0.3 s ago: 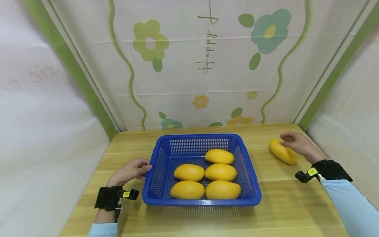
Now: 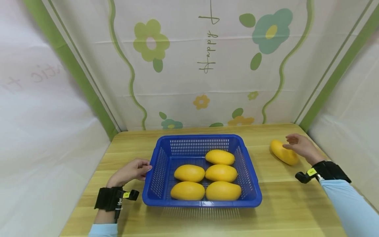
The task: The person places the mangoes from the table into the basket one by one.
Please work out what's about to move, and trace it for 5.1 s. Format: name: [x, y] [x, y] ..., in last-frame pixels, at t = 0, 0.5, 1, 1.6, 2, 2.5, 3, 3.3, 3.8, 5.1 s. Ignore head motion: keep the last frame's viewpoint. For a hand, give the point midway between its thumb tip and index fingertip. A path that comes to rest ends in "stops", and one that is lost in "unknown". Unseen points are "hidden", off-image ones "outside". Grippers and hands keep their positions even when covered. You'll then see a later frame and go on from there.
yellow mango: [284, 152] [284, 152] [282, 153] [281, 153] [281, 154] [281, 153] [283, 153] [281, 151] [280, 149] [273, 148]
right hand: [287, 142] [287, 147] [287, 150] [284, 152] [286, 149] [284, 150] [280, 151] [279, 149] [279, 146] [274, 144]

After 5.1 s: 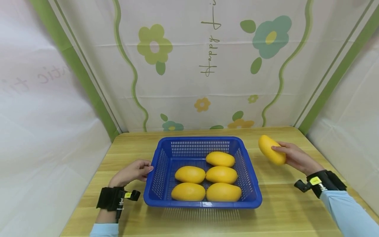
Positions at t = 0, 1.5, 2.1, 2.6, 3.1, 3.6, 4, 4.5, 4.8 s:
yellow mango: [272, 150] [263, 147] [259, 146] [257, 147] [251, 146] [247, 146] [244, 145] [239, 144] [238, 144]
right hand: [274, 146] [265, 144] [261, 143] [258, 143] [251, 142] [247, 142] [244, 141] [239, 140] [239, 141]

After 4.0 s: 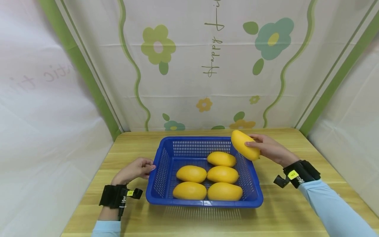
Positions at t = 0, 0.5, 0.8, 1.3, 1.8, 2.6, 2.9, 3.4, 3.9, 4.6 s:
yellow mango: [245, 145] [240, 144] [240, 145] [234, 144] [229, 145] [222, 145] [218, 144] [213, 145] [206, 146] [199, 151]
right hand: [245, 141] [240, 140] [240, 141] [234, 141] [229, 141] [222, 141] [218, 141] [211, 141] [205, 142] [196, 148]

